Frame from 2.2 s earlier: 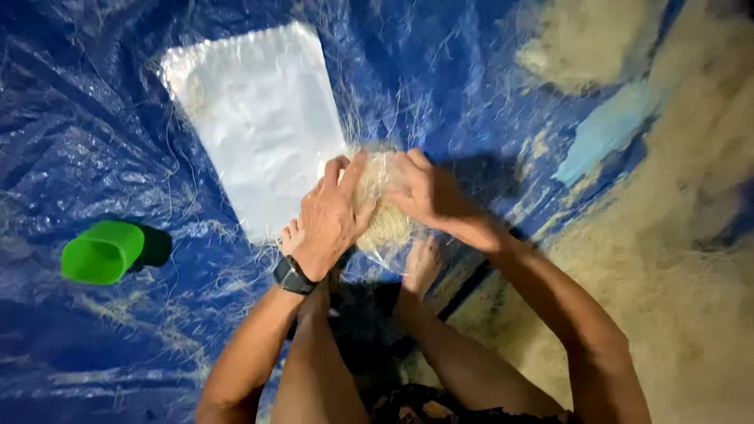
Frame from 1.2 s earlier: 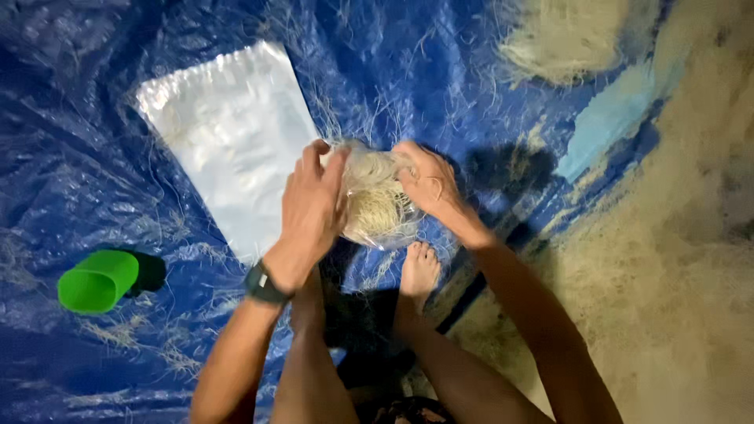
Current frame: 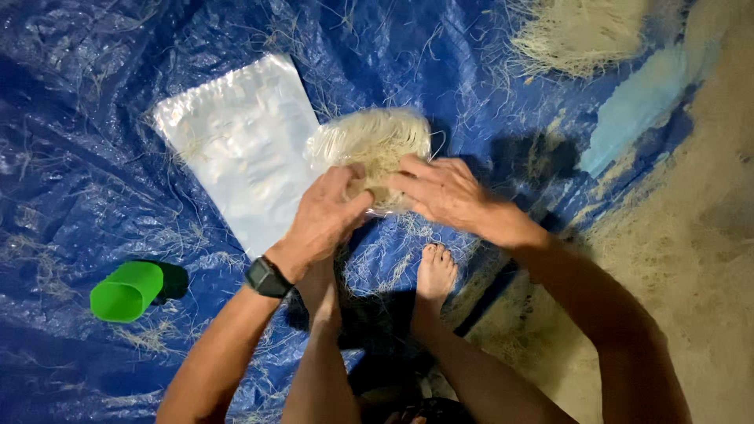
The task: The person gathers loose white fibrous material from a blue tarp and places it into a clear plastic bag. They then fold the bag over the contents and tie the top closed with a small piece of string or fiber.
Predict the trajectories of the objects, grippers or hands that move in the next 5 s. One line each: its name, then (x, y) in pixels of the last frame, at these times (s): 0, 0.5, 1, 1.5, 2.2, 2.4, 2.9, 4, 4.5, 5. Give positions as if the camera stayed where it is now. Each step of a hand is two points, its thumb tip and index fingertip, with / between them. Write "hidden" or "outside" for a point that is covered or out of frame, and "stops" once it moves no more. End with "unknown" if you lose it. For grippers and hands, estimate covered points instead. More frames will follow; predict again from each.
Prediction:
clear plastic bag of pale fibers: (370, 159) (373, 159) (381, 162) (380, 158) (366, 185) (368, 179) (382, 178) (353, 192) (329, 200) (336, 224)
left hand: (371, 209)/(366, 209) (369, 216)/(372, 213) (388, 227)/(378, 217) (370, 216)/(380, 214) (309, 241)/(322, 222) (316, 215)/(311, 216) (357, 219)/(357, 179) (320, 209)/(324, 212) (283, 248)/(305, 252) (263, 256)/(273, 262)
right hand: (405, 200)/(391, 190) (405, 195)/(404, 186) (410, 191)/(411, 173) (408, 182)/(409, 171) (399, 213)/(401, 196) (426, 181)/(421, 191) (413, 219)/(415, 229) (436, 243)/(429, 235) (434, 189)/(379, 194) (429, 269)/(422, 258)

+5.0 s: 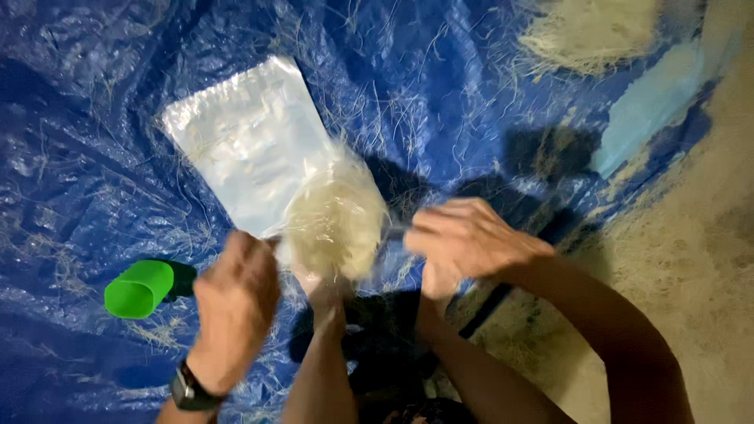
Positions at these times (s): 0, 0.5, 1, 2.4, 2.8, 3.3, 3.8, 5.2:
clear plastic bag of pale fibers: (333, 221) (364, 229) (370, 223) (392, 229) (387, 248) (384, 223) (377, 200) (381, 209)
left hand: (261, 253)/(271, 258) (320, 309)/(326, 271) (319, 282)/(310, 286) (351, 203)/(373, 216) (349, 212)/(369, 222) (333, 216)/(361, 216) (346, 221)/(372, 235) (355, 220)/(349, 183)
right hand: (426, 267)/(419, 256) (438, 251)/(445, 261) (435, 245)/(446, 250) (437, 207)/(435, 208) (414, 214)/(413, 222) (424, 195)/(419, 200) (403, 219)/(399, 218) (372, 228)/(353, 198)

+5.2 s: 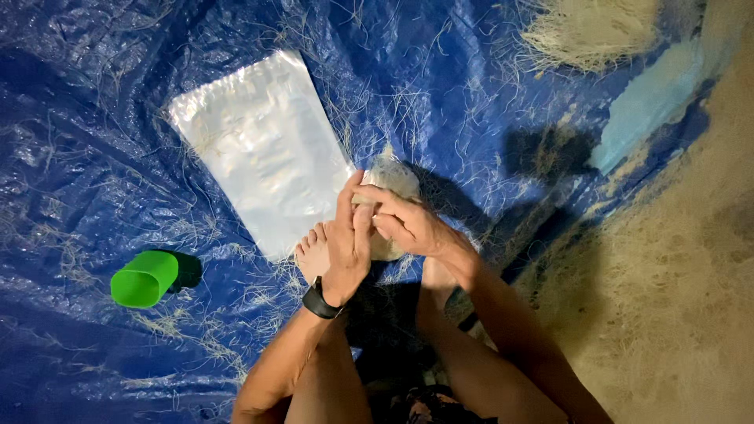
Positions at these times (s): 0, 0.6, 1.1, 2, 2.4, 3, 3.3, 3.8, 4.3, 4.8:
clear plastic bag of pale fibers: (386, 200) (388, 202) (391, 203) (385, 224) (371, 206) (355, 198) (361, 219) (367, 228) (379, 215) (370, 228)
left hand: (362, 210)/(356, 175) (387, 247)/(402, 235) (402, 237)/(402, 221) (402, 263)/(385, 271) (395, 244)/(389, 239) (376, 254)/(363, 256) (374, 247)/(370, 244) (356, 245)/(355, 248) (382, 275)/(383, 260) (382, 266)/(377, 266)
right hand: (377, 220)/(359, 190) (386, 214)/(383, 210) (395, 229)/(384, 225) (409, 256)/(390, 256) (397, 249)/(398, 262) (367, 227)/(352, 231) (378, 226)/(361, 224) (395, 227)/(404, 236) (387, 234)/(389, 243) (403, 224)/(401, 224)

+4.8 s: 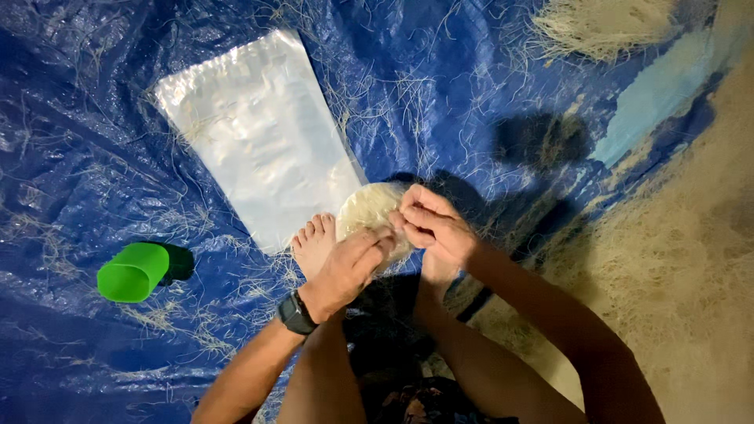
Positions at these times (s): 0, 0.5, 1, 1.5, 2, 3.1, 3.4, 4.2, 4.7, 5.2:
clear plastic bag of pale fibers: (373, 221) (365, 222) (361, 223) (366, 220) (367, 228) (377, 220) (382, 219) (398, 223) (391, 205) (369, 203)
left hand: (386, 261)/(380, 260) (360, 242)/(360, 232) (370, 261)/(374, 256) (383, 239)/(388, 242) (378, 271)/(378, 271) (364, 232)/(361, 228) (353, 227)/(363, 213) (381, 226)/(383, 211) (365, 219)/(376, 214) (322, 212)/(340, 200)
right hand: (408, 217)/(406, 218) (395, 220)/(393, 218) (388, 221)/(383, 222) (390, 227)/(382, 222) (398, 240)/(394, 239) (377, 248)/(388, 235) (396, 228)/(398, 219) (414, 226)/(414, 226) (424, 209)/(412, 211) (413, 210)/(399, 219)

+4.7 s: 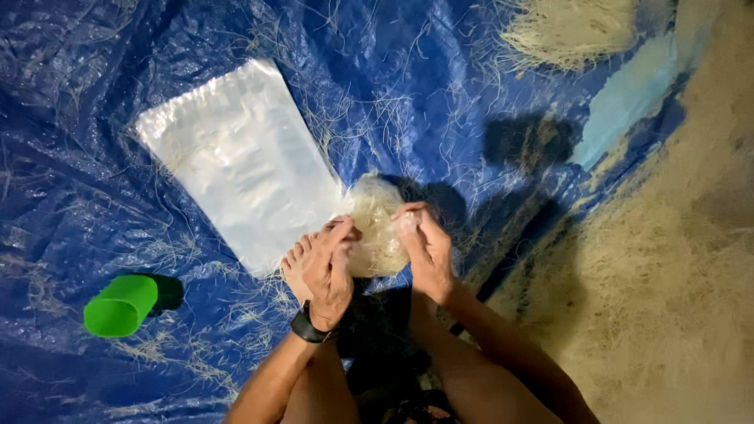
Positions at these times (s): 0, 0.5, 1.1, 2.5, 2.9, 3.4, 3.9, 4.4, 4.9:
clear plastic bag of pale fibers: (373, 226) (351, 227) (346, 229) (346, 232) (362, 241) (365, 231) (367, 229) (370, 233) (364, 224)
left hand: (347, 243)/(359, 236) (304, 239)/(322, 225) (342, 259)/(341, 234) (372, 214)/(351, 176) (363, 266)/(382, 268) (390, 254)/(381, 244) (381, 250)/(384, 258) (378, 264)/(374, 278) (388, 255)/(387, 263)
right hand: (406, 227)/(395, 230) (394, 231)/(382, 240) (383, 201)/(381, 208) (376, 233)/(360, 211) (372, 229)/(365, 232) (378, 233)/(364, 232) (385, 247)/(362, 239) (410, 265)/(393, 259) (385, 273)/(385, 267)

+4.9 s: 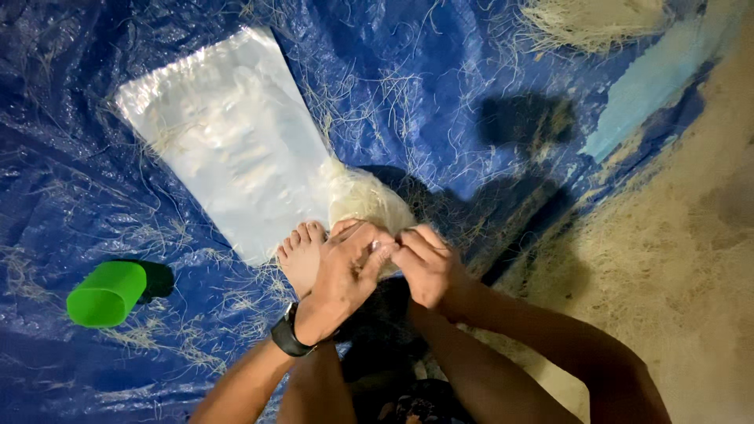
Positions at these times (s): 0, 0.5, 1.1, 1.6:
left hand: (394, 249)/(393, 258) (394, 275)/(382, 279) (383, 280)/(370, 270) (386, 282)/(372, 277)
right hand: (390, 267)/(389, 260) (376, 245)/(364, 243) (383, 247)/(349, 233) (394, 249)/(371, 254)

